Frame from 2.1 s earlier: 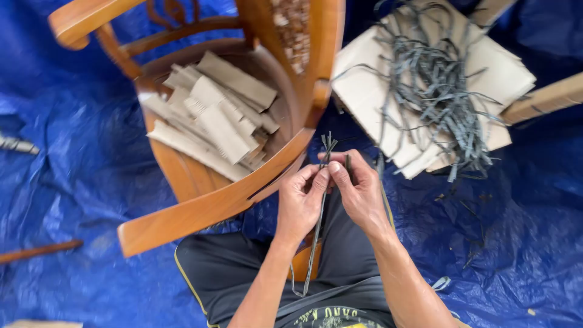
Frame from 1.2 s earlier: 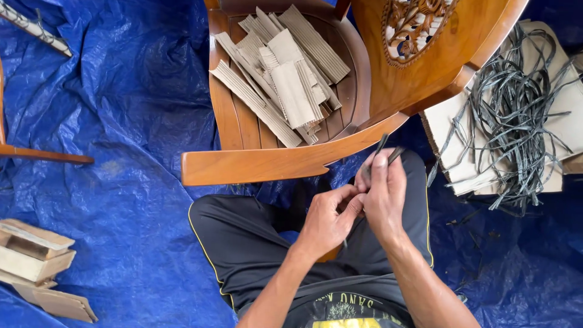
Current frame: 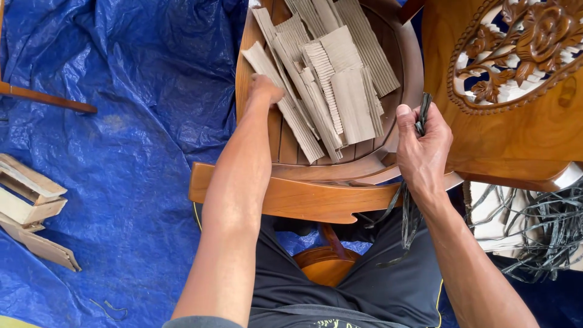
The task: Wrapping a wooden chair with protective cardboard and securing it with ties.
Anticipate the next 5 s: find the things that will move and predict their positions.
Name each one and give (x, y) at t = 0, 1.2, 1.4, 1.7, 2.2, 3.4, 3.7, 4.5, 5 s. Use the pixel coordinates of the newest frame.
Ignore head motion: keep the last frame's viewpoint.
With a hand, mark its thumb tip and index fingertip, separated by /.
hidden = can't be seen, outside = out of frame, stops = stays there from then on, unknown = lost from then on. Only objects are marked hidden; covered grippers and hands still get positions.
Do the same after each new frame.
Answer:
dark plastic tie strip: (416, 159) (421, 161) (422, 160) (423, 161) (431, 168) (431, 222) (423, 224) (433, 248) (433, 227)
wide corrugated cardboard strip: hidden (301, 59) (308, 59) (327, 51) (383, 15) (388, 189) (390, 188) (429, 190) (418, 180)
left hand: (282, 89)/(254, 74) (311, 68)/(299, 60) (321, 49)/(315, 48) (311, 6)/(308, 8) outside (313, 235)/(304, 193) (324, 243)/(319, 197) (383, 248)/(429, 237) (398, 223)/(414, 199)
right hand: (402, 106)/(407, 126) (405, 110)/(411, 130) (408, 110)/(414, 130) (410, 111)/(415, 130) (434, 105)/(419, 109) (471, 183)/(455, 188) (472, 182)/(454, 189) (494, 207)/(469, 204) (467, 181)/(461, 189)

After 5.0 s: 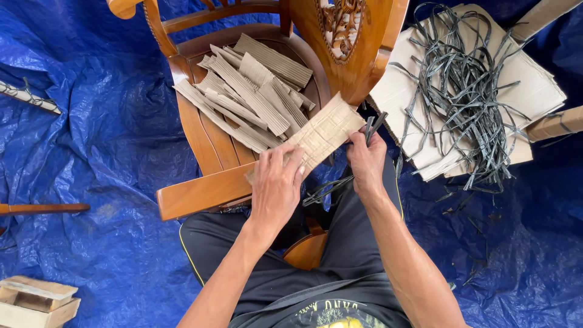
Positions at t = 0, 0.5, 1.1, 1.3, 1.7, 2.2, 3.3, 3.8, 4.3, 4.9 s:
dark plastic tie strip: (351, 173) (345, 176) (343, 180) (340, 181) (343, 182) (336, 185) (307, 105) (275, 80) (304, 65) (349, 186)
wide corrugated cardboard strip: (312, 141) (313, 139) (306, 146) (309, 143) (315, 148) (310, 149) (291, 161) (307, 161) (305, 162) (303, 158)
left hand: (303, 172)/(301, 150) (316, 160)/(303, 131) (339, 139)/(321, 131) (341, 141)/(325, 131) (315, 174)/(296, 136) (325, 170)/(299, 130) (336, 138)/(334, 124) (340, 134)/(343, 111) (349, 140)/(337, 126) (344, 146)/(337, 129)
right hand: (353, 131)/(353, 138) (354, 129)/(352, 134) (358, 125)/(347, 136) (361, 119)/(340, 125) (363, 118)/(337, 122) (360, 121)/(332, 122) (302, 5)/(287, 28) (269, 39)/(271, 44) (297, 35)/(300, 39) (347, 147)/(342, 149)

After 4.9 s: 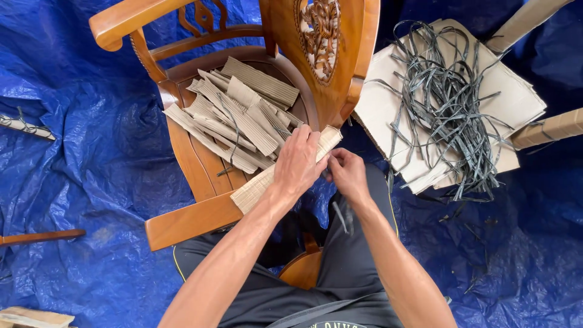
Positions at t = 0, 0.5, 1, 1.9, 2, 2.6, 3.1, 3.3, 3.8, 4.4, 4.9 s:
dark plastic tie strip: (335, 196) (328, 180) (330, 185) (332, 169) (329, 163) (325, 158) (316, 140) (315, 136) (309, 132) (325, 150) (325, 148)
wide corrugated cardboard strip: (284, 171) (284, 168) (283, 170) (281, 175) (280, 171) (278, 173) (272, 176) (272, 173) (274, 180) (287, 174) (286, 175)
left hand: (324, 158)/(316, 141) (323, 160)/(318, 140) (329, 156)/(314, 139) (316, 129)/(311, 129) (316, 128)/(311, 128) (312, 137)/(308, 135) (313, 134)/(310, 132) (314, 134)/(312, 130) (319, 138)/(315, 134) (321, 138)/(314, 139) (318, 134)/(311, 136)
right hand: (330, 157)/(326, 158) (327, 147)/(322, 149) (338, 144)/(326, 151) (332, 143)/(326, 163) (332, 142)/(325, 163) (328, 146)/(330, 155) (318, 122)/(320, 126) (316, 117)/(322, 120) (305, 103)/(305, 94) (330, 158)/(317, 150) (328, 157)/(323, 143)

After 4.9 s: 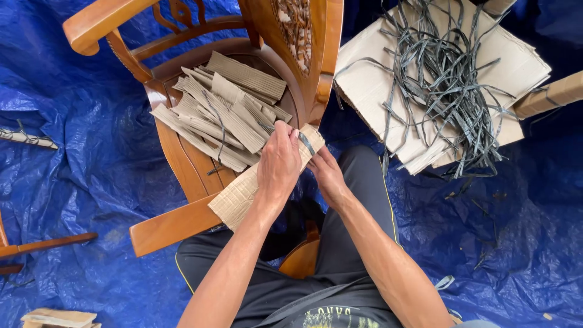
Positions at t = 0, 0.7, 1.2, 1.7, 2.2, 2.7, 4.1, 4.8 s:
dark plastic tie strip: (307, 144) (302, 137) (300, 138) (301, 133) (301, 128) (303, 129) (307, 132) (308, 145)
left hand: (296, 131)/(288, 134) (276, 118)/(276, 122) (291, 119)/(289, 122) (264, 106)/(268, 112) (298, 135)/(295, 132) (310, 128)/(305, 124) (305, 124)/(301, 139) (300, 136)/(297, 137)
right hand: (312, 152)/(308, 137) (311, 148)/(310, 157) (321, 150)/(323, 158) (320, 146)/(323, 148) (300, 130)/(303, 129) (302, 134)/(303, 136) (307, 134)/(313, 132) (316, 154)/(321, 156)

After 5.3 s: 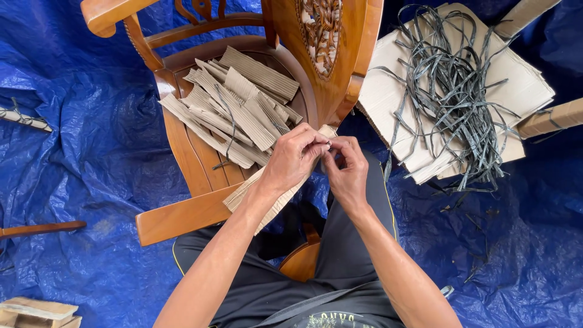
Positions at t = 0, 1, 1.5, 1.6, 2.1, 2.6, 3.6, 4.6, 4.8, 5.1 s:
dark plastic tie strip: (328, 144) (323, 145) (322, 145) (320, 143) (314, 144) (317, 142) (324, 147) (325, 153) (325, 154) (327, 160)
left hand: (324, 145)/(324, 139) (321, 156)/(312, 154) (320, 145)/(312, 145) (321, 146)/(313, 146) (309, 153)/(305, 151) (310, 150)/(314, 141) (318, 155)/(318, 149) (318, 154)/(325, 149) (319, 154)/(325, 151) (319, 159)/(323, 155)
right hand: (322, 149)/(325, 143) (326, 143)/(327, 139) (323, 152)/(323, 140) (320, 151)/(321, 140) (318, 137)/(320, 141) (318, 143)/(320, 146) (326, 154)/(327, 146) (324, 161)/(328, 157) stops

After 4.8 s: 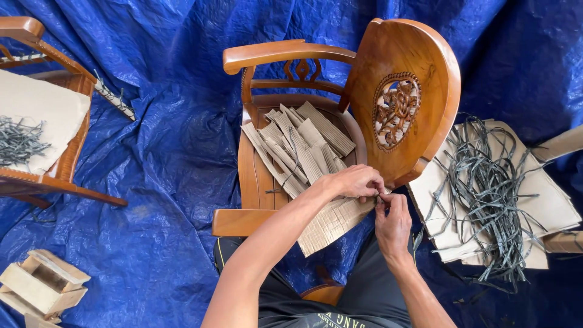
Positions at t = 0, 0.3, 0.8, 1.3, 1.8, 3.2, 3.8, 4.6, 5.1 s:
dark plastic tie strip: (382, 194) (381, 200) (381, 199) (379, 197) (376, 194) (369, 191) stops
wide corrugated cardboard strip: (335, 220) (335, 220) (335, 220) (335, 220) (335, 220) (335, 220) (335, 220) (342, 207) (346, 209)
left hand: (375, 193)/(380, 192) (373, 198)/(376, 196) (374, 204)/(373, 197) (375, 201)/(376, 195) (368, 188)/(374, 178) (370, 197)/(369, 178) (371, 197)/(372, 187) stops
right hand: (380, 201)/(384, 198) (380, 201)/(384, 200) (380, 201)/(385, 201) (377, 203)/(383, 204) (378, 209)/(386, 204) (377, 196)/(380, 192) (375, 196)/(378, 192) (426, 213)/(428, 212) (462, 210)/(462, 216)

